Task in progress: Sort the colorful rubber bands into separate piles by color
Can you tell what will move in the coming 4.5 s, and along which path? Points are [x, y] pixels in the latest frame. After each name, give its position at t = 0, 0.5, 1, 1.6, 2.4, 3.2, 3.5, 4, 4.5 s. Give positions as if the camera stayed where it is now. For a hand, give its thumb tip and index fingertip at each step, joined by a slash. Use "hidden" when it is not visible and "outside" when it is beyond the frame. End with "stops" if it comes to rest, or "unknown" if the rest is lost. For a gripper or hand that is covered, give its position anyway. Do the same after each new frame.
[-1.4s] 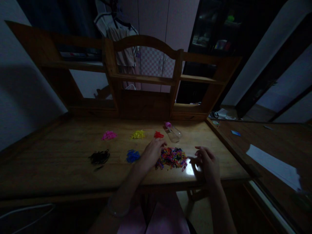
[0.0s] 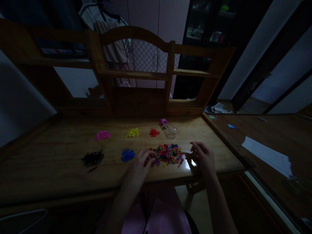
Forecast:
red rubber band: hidden hidden hidden hidden hidden [155, 157] [158, 156] [165, 147] [154, 131]
left hand: [153, 158]/[156, 156] [156, 155]/[156, 156] [152, 151]/[151, 152] [151, 156]/[152, 156] [150, 157]/[152, 154] [154, 162]/[156, 158] [155, 162]/[158, 159] [152, 157]/[152, 154] [153, 156]/[152, 153]
right hand: [195, 144]/[192, 144] [195, 145]/[192, 144] [194, 145]/[192, 144] [194, 145]/[191, 145] [194, 144]/[191, 144] [157, 161]/[157, 159] [161, 162]/[158, 156] [165, 149]/[165, 147] [156, 130]/[155, 132]

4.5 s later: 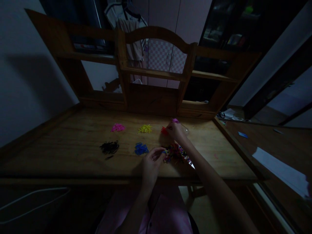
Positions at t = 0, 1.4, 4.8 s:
blue rubber band: [165, 151] [167, 158] hidden
left hand: [165, 153]/[164, 150] [170, 158]/[166, 154] [170, 153]/[170, 153]
right hand: [168, 129]/[167, 130] [171, 156]/[169, 153] unknown

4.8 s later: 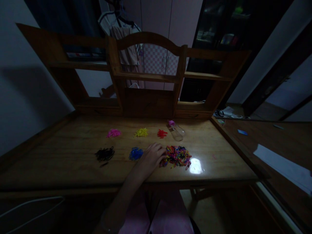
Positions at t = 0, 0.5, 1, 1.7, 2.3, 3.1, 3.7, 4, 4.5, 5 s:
yellow rubber band: hidden hidden hidden [159, 151] [159, 151] [157, 159] [139, 130] hidden hidden hidden
left hand: [166, 156]/[166, 157] [165, 157]/[165, 157] [162, 149]/[162, 149] [158, 154]/[156, 154] [157, 154]/[158, 150] [158, 160]/[160, 160] [140, 129]/[140, 130] [149, 129]/[150, 130] [170, 153]/[176, 155] [166, 152]/[168, 154]

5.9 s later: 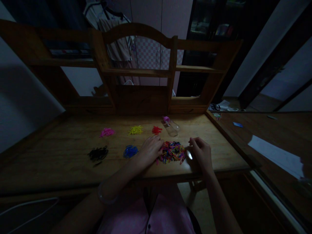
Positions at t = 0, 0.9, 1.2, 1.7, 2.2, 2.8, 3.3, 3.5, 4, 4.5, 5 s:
red rubber band: hidden [166, 141] [165, 138] [155, 127] hidden hidden hidden hidden hidden hidden hidden
left hand: [163, 150]/[163, 150] [166, 142]/[166, 140] [167, 139]/[167, 140] [156, 126]/[157, 126] [154, 147]/[152, 148] [153, 162]/[145, 175] [152, 162]/[146, 175] [152, 162]/[147, 175] [152, 162]/[147, 174] [152, 161]/[148, 174] [156, 161]/[158, 163]
right hand: [192, 139]/[190, 144] [192, 140]/[190, 144] [192, 139]/[189, 144] [192, 139]/[189, 144] [192, 140]/[190, 144] [185, 157]/[179, 155] [178, 144]/[171, 140] [174, 143]/[167, 142] [172, 141]/[172, 141] [174, 140]/[173, 141] [177, 142]/[176, 141]

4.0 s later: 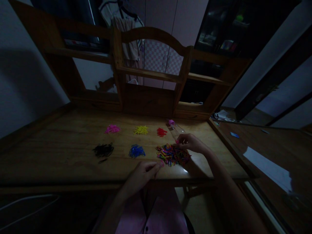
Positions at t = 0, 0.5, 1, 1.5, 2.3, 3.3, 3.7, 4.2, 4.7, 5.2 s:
pink rubber band: [162, 164] [162, 163] hidden hidden [159, 154] hidden hidden hidden hidden hidden
pink rubber band: hidden hidden hidden [177, 148] [173, 147] [118, 130] hidden hidden hidden hidden
left hand: [161, 164]/[155, 176] [161, 163]/[156, 176] [162, 164]/[163, 165] [158, 159]/[161, 156] [160, 156]/[159, 153] [154, 160]/[160, 158] [154, 160]/[160, 159] [153, 161]/[155, 164] [154, 163]/[153, 169] [154, 163]/[153, 169]
right hand: [179, 145]/[178, 145] [180, 144]/[179, 145] [183, 146]/[182, 145] [181, 151]/[179, 150] [173, 149]/[174, 149] [123, 131]/[121, 130] [114, 122]/[113, 121] [172, 144]/[169, 142] [167, 148]/[159, 149] [170, 145]/[161, 144]

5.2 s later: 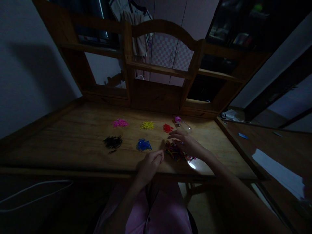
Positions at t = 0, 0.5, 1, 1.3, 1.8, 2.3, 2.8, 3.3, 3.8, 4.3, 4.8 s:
pink rubber band: hidden hidden hidden hidden hidden [164, 148] [146, 139] [118, 119] hidden hidden hidden
yellow rubber band: hidden hidden hidden hidden [169, 139] [165, 145] [168, 136] [150, 122] hidden hidden hidden
black rubber band: hidden [160, 132] [160, 132] [160, 132] [160, 132] [160, 132] [160, 132] [160, 132] [158, 129] [114, 136] hidden
left hand: [161, 157]/[160, 162] [161, 158]/[160, 163] [161, 158]/[160, 163] [161, 158]/[160, 162] [161, 158]/[160, 163] [166, 151]/[166, 150] [146, 139]/[146, 140] [122, 120]/[121, 120] [134, 142]/[134, 145] [144, 154]/[146, 157] [118, 150]/[117, 149]
right hand: [177, 141]/[168, 140] [170, 141]/[168, 142] [166, 145]/[164, 145] [165, 148]/[163, 146] [170, 139]/[169, 139] [167, 146]/[166, 146] [170, 135]/[169, 136] [154, 123]/[151, 120] [163, 132]/[159, 132] [123, 139]/[120, 138] [174, 125]/[171, 125]

